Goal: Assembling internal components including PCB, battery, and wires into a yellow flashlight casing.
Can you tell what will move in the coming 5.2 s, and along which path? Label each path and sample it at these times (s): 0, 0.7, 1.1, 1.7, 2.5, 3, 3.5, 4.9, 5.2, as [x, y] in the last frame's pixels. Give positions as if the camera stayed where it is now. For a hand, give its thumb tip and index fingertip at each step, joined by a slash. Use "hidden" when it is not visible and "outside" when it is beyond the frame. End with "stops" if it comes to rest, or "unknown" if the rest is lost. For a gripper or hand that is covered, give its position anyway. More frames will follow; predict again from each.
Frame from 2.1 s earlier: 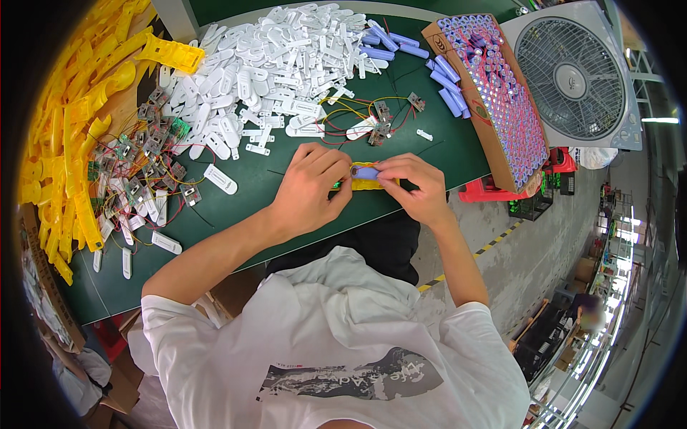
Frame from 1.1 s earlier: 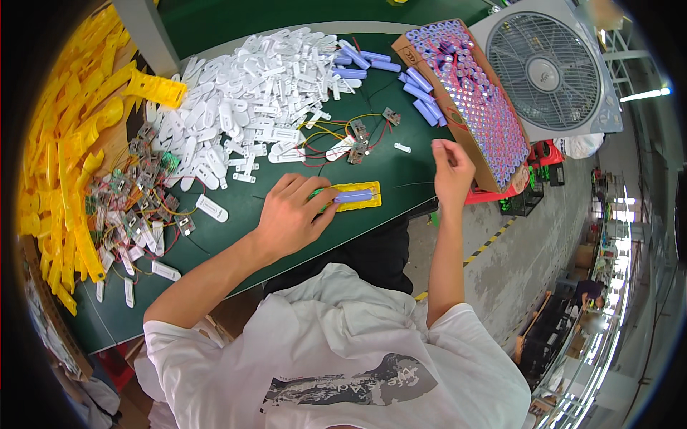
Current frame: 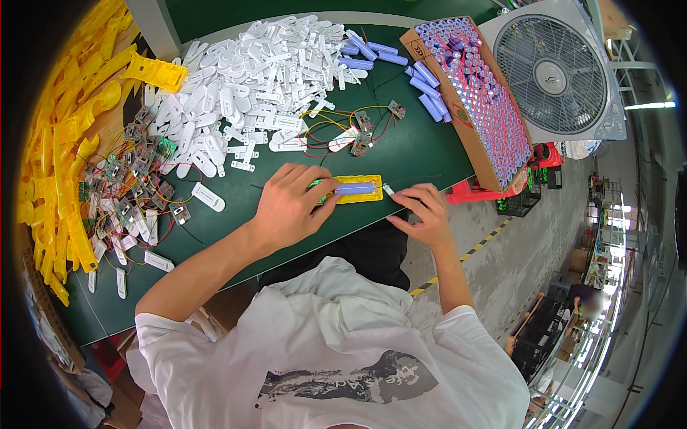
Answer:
yellow flashlight casing: [341, 194] [343, 194] [343, 194] [345, 196] [341, 196] [332, 192] [336, 190] [331, 185] [328, 186]
purple cylindrical battery: [354, 189] [356, 189] [356, 188] [356, 192] [354, 191] [344, 189] [392, 167] [367, 183] [350, 185]
left hand: [329, 196]/[332, 187] [334, 197]/[334, 188] [335, 197]/[334, 189] [336, 199]/[334, 191] [330, 199]/[332, 187] [326, 197]/[324, 190] stops
right hand: [393, 214]/[397, 197] [403, 190]/[403, 183] [394, 184]/[392, 178] [385, 191]/[384, 176] [385, 197]/[386, 174] [353, 200]/[355, 185] [391, 174]/[388, 164] [367, 192]/[373, 176] [354, 194]/[356, 179]

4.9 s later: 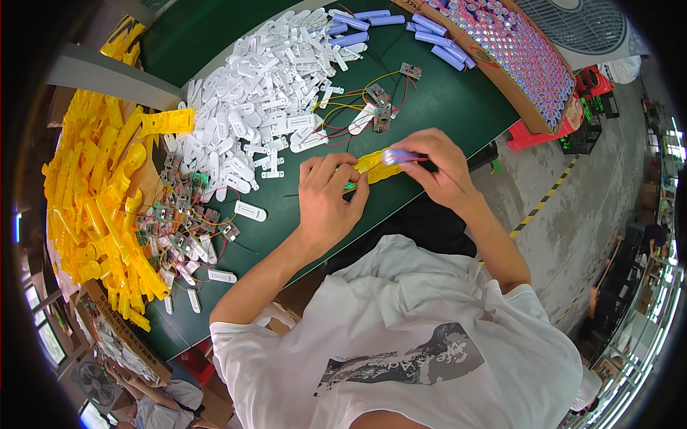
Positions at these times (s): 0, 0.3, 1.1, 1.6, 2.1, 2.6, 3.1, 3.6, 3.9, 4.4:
yellow flashlight casing: [365, 168] [362, 170] [363, 175] [366, 173] [344, 195] [303, 213] [308, 194] [306, 194] [307, 199] [311, 199]
purple cylindrical battery: [400, 157] [384, 164] [385, 167] [383, 165] [356, 202] [320, 233] [323, 213] [322, 211] [328, 216] [331, 219]
white plastic switch strip: hidden hidden hidden hidden hidden hidden hidden hidden [281, 75] [328, 185]
left hand: [359, 177]/[354, 180] [360, 176]/[354, 178] [355, 177]/[355, 177] [357, 181]/[357, 165] [361, 213]/[316, 191] [310, 205]/[279, 184] [301, 180]/[293, 167] [294, 179]/[292, 166] [298, 181]/[297, 173] [302, 181]/[300, 176]
right hand: [404, 166]/[404, 148] [391, 171]/[388, 156] [398, 176]/[384, 166] [393, 180]/[380, 149] [362, 220]/[376, 188] [361, 169]/[357, 151] [251, 118]/[249, 100] [251, 106]/[256, 91] [280, 94]/[281, 88] [319, 185]/[323, 191]

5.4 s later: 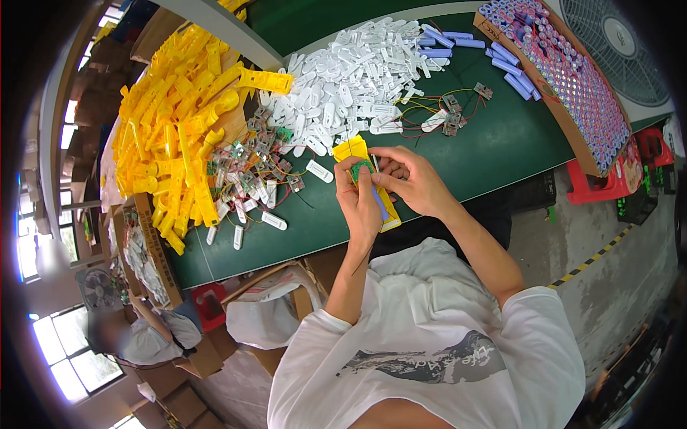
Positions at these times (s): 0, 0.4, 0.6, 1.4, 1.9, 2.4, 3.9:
yellow flashlight casing: [367, 182] [369, 182] [371, 182] [376, 182] [379, 184] [378, 188] outside
purple cylindrical battery: [380, 205] [380, 204] [382, 204] [386, 205] hidden hidden outside
left hand: [365, 168]/[364, 161] [362, 167]/[362, 164] [364, 167]/[363, 164] [369, 165]/[371, 162] [375, 166]/[374, 163] [378, 169]/[379, 167] outside
right hand: [376, 175]/[372, 157] [379, 182]/[374, 156] [380, 178]/[373, 158] [387, 177]/[380, 156] [392, 177]/[384, 157] [393, 180]/[385, 162] [380, 218]/[375, 211]

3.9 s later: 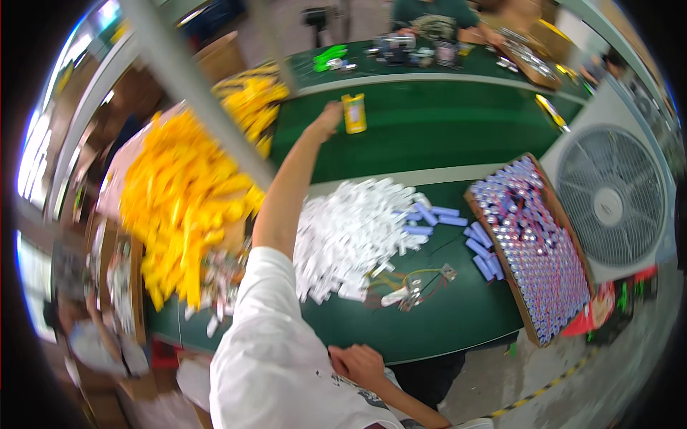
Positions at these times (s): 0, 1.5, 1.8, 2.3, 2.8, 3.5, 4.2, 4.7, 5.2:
yellow flashlight casing: hidden [315, 312] [339, 316] [356, 315] [348, 309] [384, 324] [386, 329] stops
green circuit board with wires: [448, 272] [448, 272] [450, 270] [452, 275] [442, 297] [389, 321] stops
left hand: [353, 107]/[343, 104] [314, 334]/[309, 308] [347, 335]/[352, 322] [354, 332]/[368, 316] [358, 326]/[356, 308] [375, 316]/[384, 303] [380, 319]/[391, 303] [378, 320]/[389, 304] [377, 322]/[389, 309]
right hand: [336, 356]/[333, 351] [464, 284]/[467, 276] [448, 272]/[458, 265] [461, 282]/[465, 266] [446, 299]/[442, 284] [396, 319]/[397, 320] [394, 321]/[399, 321] [398, 321]/[399, 327] [397, 322]/[399, 326]

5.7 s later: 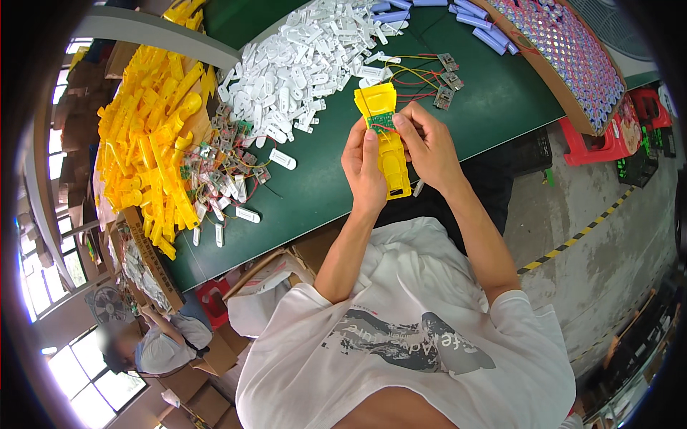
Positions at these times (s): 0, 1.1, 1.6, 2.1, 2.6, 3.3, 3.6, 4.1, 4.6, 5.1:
yellow flashlight casing: [386, 143] [385, 141] [354, 140] [368, 140] [323, 145] [356, 146] [373, 140] [400, 129] [393, 133] [381, 133]
green circuit board with wires: [381, 122] [376, 119] [341, 119] [357, 118] [310, 137] [335, 144] [349, 138] hidden hidden hidden
left hand: [368, 130]/[378, 113] [370, 125]/[376, 108] [332, 129]/[358, 115] [343, 129]/[353, 114] [304, 157]/[299, 128] [355, 163]/[323, 124] [367, 152]/[336, 119] [402, 142]/[399, 125] [381, 143]/[379, 141] [372, 138]/[369, 137]
right hand: [397, 118]/[402, 127] [379, 102]/[385, 91] [414, 180]/[412, 166] [402, 186]/[404, 180] [399, 153]/[382, 141] [416, 135]/[381, 129] [433, 130]/[405, 118] [437, 117]/[425, 108] [435, 115]/[422, 112] [394, 63]/[395, 58]

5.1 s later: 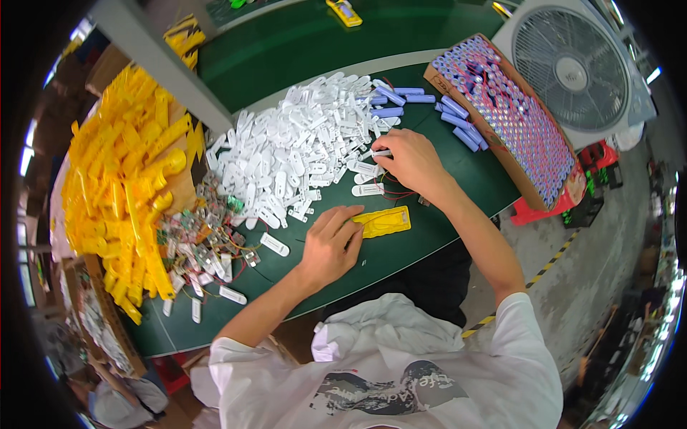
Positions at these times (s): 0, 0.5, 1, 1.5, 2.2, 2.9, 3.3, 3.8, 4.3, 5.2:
yellow flashlight casing: [367, 224] [364, 222] [364, 225] [363, 223] [363, 221] [375, 220] [368, 218] [352, 221] stops
small white plastic clip: [381, 153] [399, 184] [405, 217] [403, 213] [401, 210] [395, 211] [397, 209] [389, 212] [390, 213] hidden
purple cylindrical battery: [455, 121] [455, 121] [455, 121] [455, 121] [455, 121] [455, 121] [455, 121] [455, 121] [431, 151] [373, 220]
left hand: [358, 228]/[357, 227] [354, 227]/[350, 228] [355, 229]/[352, 228] [353, 230]/[351, 229] [356, 231]/[353, 228] [366, 233]/[363, 227] [366, 227]/[361, 224] [340, 228]/[335, 230] [346, 228]/[340, 232] [347, 232]/[344, 231]
right hand: [381, 156]/[381, 151] [401, 189]/[403, 175] [410, 222]/[414, 215] [409, 224]/[410, 219] [408, 225]/[405, 216] [398, 228]/[397, 218] [399, 226]/[399, 217] [413, 198]/[416, 188] [451, 123]/[456, 113] [386, 226]/[385, 218]

